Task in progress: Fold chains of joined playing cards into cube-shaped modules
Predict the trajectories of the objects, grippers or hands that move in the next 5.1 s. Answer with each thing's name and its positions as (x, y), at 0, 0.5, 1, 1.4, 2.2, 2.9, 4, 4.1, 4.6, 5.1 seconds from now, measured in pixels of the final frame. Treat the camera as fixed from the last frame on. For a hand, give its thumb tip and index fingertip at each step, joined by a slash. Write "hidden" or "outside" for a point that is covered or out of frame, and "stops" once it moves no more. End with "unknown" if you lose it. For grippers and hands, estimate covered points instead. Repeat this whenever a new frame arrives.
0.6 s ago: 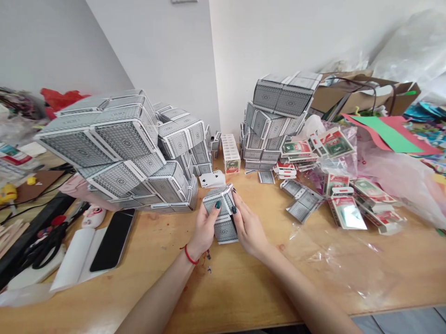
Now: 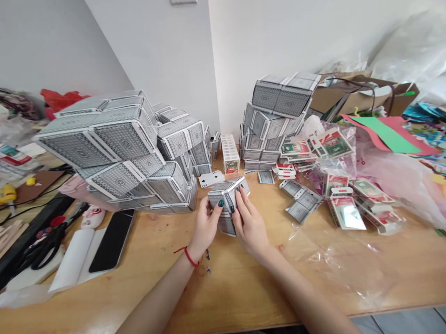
folded chain of playing cards: (228, 202) (231, 194) (230, 192) (230, 195) (221, 212) (216, 220) stops
left hand: (222, 203)/(219, 195) (222, 209)/(217, 190) (223, 211)/(216, 189) (225, 210)/(218, 189) (219, 205)/(215, 195) (220, 215)/(220, 201) (217, 207)/(217, 200) (217, 207)/(217, 199) (216, 207)/(217, 199) (213, 203)/(215, 200)
right hand: (235, 212)/(235, 190) (232, 213)/(230, 194) (229, 220)/(226, 198) (233, 216)/(230, 195) (235, 215)/(232, 195) (231, 220)/(225, 200) stops

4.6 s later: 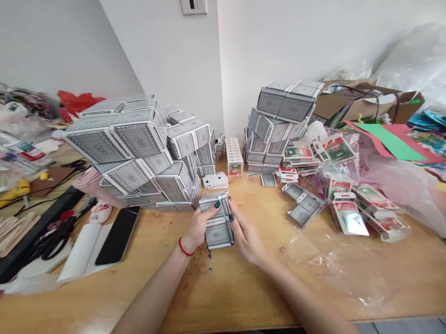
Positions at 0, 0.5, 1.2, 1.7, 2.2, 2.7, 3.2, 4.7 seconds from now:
folded chain of playing cards: (217, 221) (218, 222) (217, 223) (216, 219) (226, 204) (224, 204) stops
left hand: (220, 205)/(221, 199) (217, 202)/(219, 200) (215, 199)/(218, 207) (210, 195)/(215, 199) (229, 215)/(225, 207) (227, 215)/(225, 205) (225, 217)/(225, 202) (221, 215)/(221, 202)
right hand: (232, 221)/(227, 200) (232, 219)/(226, 199) (229, 223)/(223, 204) (229, 223)/(228, 199) (237, 215)/(240, 192) (238, 214)/(238, 192) (237, 218)/(234, 195) (237, 218)/(232, 196)

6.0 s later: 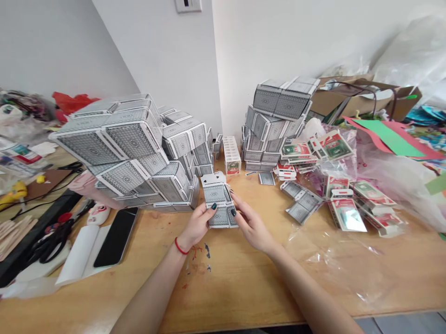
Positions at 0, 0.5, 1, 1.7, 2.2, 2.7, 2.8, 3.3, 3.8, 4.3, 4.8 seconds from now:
left hand: (218, 207)/(221, 201) (219, 207)/(222, 200) (226, 210)/(224, 202) (228, 210)/(224, 201) (221, 202)/(217, 194) (219, 201)/(216, 193) (219, 201)/(217, 193) (218, 201)/(216, 195) stops
right hand: (234, 214)/(230, 194) (236, 214)/(232, 193) (236, 213)/(234, 193) (238, 210)/(236, 191) (231, 219)/(229, 195) (229, 225)/(227, 200) (228, 224)/(227, 200) (228, 223)/(224, 205) (228, 223)/(227, 203) (227, 224)/(223, 205) (228, 223)/(227, 202)

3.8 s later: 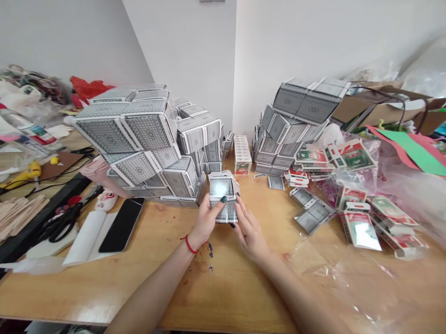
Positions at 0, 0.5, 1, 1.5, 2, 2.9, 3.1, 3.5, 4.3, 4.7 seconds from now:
folded chain of playing cards: (224, 199) (224, 198) (223, 199) (222, 199) (234, 209) (246, 204) (247, 204) (247, 203) stops
left hand: (225, 200)/(223, 195) (222, 199)/(222, 194) (224, 199)/(222, 196) (223, 198)/(222, 195) (222, 199)/(228, 197) (237, 212)/(226, 188) (237, 213)/(229, 189) (241, 214)/(229, 188) (246, 220)/(225, 190) (249, 222)/(230, 194)
right hand: (235, 224)/(236, 204) (233, 225)/(232, 206) (234, 224)/(236, 204) (234, 224)/(233, 202) (243, 206)/(225, 207) (243, 212)/(240, 199) (243, 212)/(240, 198) (247, 209)/(241, 198) (252, 205)/(241, 200) (257, 203)/(241, 199)

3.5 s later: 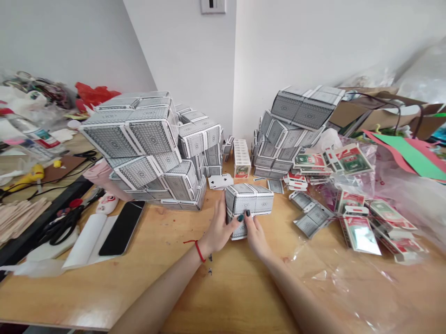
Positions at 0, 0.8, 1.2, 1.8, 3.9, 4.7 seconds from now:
folded chain of playing cards: (247, 206) (247, 204) (248, 203) (255, 200) (222, 235) (222, 234)
left hand: (240, 217)/(229, 191) (245, 224)/(224, 194) (248, 225)/(229, 197) (243, 224)/(231, 196) unknown
right hand: (246, 212)/(241, 201) (251, 208)/(240, 203) (256, 206)/(241, 203) (244, 218)/(241, 208) (242, 219)/(240, 204) (241, 216)/(240, 203)

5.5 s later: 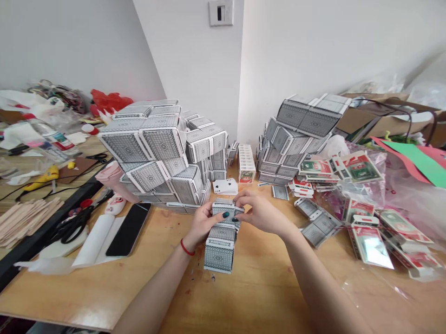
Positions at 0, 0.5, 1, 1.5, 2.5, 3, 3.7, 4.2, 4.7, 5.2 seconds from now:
folded chain of playing cards: (222, 238) (223, 232) (221, 230) (221, 230) (221, 230) (222, 232) (216, 225) (229, 218) (225, 224) (224, 214)
left hand: (228, 214)/(227, 206) (225, 216)/(223, 207) (223, 214)/(221, 203) (222, 214)/(221, 203) (225, 213)/(225, 207) (227, 214)/(229, 211) (215, 205)/(215, 200) (216, 209)/(223, 203) (216, 203)/(218, 198) (216, 205)/(216, 195)
right hand: (238, 215)/(238, 214) (242, 213)/(244, 216) (242, 211)/(244, 216) (242, 212)/(244, 216) (241, 209)/(240, 212) (242, 211)/(240, 216) (229, 227)/(229, 216) (244, 220)/(232, 192) (233, 221)/(231, 200) (231, 211)/(232, 192)

